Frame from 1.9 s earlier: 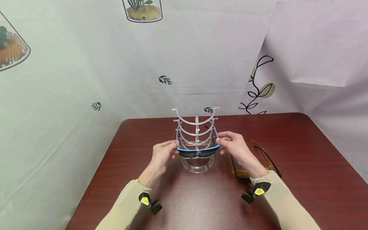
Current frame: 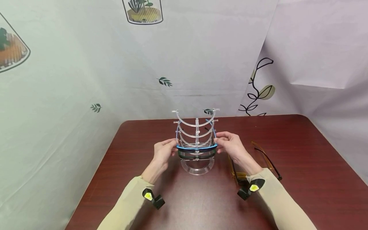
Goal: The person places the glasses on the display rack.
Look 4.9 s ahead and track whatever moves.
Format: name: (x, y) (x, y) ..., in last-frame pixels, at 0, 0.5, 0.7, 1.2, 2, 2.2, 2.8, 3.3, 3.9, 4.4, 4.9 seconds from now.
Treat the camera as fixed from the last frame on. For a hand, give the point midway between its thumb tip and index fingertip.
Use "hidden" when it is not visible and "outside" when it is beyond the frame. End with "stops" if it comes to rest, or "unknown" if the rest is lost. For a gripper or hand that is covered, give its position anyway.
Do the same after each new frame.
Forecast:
left hand: (175, 142) (175, 142) (175, 142) (175, 142) (175, 142) (175, 142) (169, 143) (163, 147) (167, 155) (186, 167) (201, 173)
right hand: (214, 139) (214, 139) (214, 139) (213, 139) (214, 140) (213, 139) (217, 139) (224, 140) (231, 144) (239, 148) (244, 153)

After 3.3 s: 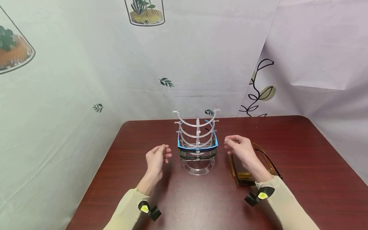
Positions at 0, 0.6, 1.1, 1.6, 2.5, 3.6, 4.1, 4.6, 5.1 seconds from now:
left hand: (164, 147) (168, 155) (186, 167) (201, 173) (215, 179) (225, 178) (229, 179) (232, 179) (234, 179)
right hand: (225, 140) (232, 145) (239, 148) (245, 153) (254, 160) (280, 166) (283, 168) (281, 170) (280, 171)

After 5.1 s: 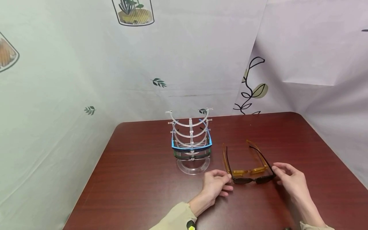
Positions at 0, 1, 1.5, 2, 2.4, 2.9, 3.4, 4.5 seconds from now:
black sunglasses: (254, 180) (254, 180) (254, 179) (254, 181) (252, 182) (251, 182) (250, 183) (249, 186)

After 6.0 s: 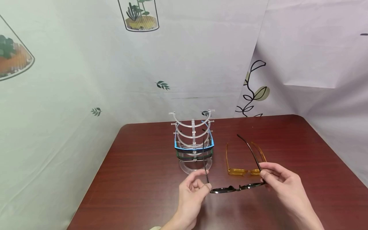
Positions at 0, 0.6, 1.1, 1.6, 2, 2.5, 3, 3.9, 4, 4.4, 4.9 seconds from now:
black sunglasses: (238, 188) (230, 187) (220, 185) (212, 180) (210, 175) (206, 169) (203, 166) (200, 160) (200, 159) (198, 156) (197, 151)
left hand: (208, 182) (200, 182) (191, 179) (184, 174) (181, 168) (178, 163) (175, 160) (172, 154) (172, 152) (171, 148) (170, 142)
right hand: (259, 171) (250, 170) (240, 167) (233, 163) (229, 159) (226, 153) (223, 152) (220, 147) (220, 146) (218, 142) (216, 138)

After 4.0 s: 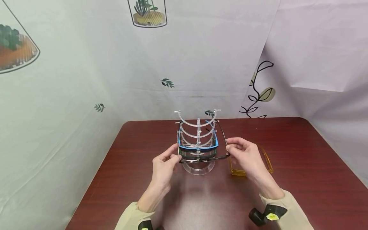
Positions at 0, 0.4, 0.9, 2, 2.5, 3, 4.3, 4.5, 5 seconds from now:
black sunglasses: (204, 159) (203, 156) (201, 151) (199, 143) stops
left hand: (176, 151) (175, 147) (175, 141) (174, 134) (174, 132) (174, 132) (176, 133) (175, 133) (171, 133)
right hand: (225, 146) (224, 142) (221, 138) (219, 130) (218, 128) (217, 128) (217, 129) (217, 129) (220, 129)

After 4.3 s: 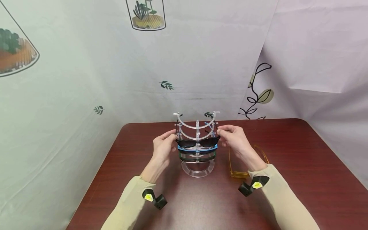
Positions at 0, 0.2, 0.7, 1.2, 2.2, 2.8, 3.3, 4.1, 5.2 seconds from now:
left hand: (175, 135) (174, 135) (170, 136) (179, 155) (212, 169) (216, 168) (222, 167) (225, 164) (231, 164)
right hand: (216, 131) (216, 131) (219, 131) (229, 136) (261, 151) (275, 159) (273, 161) (270, 162) (269, 164)

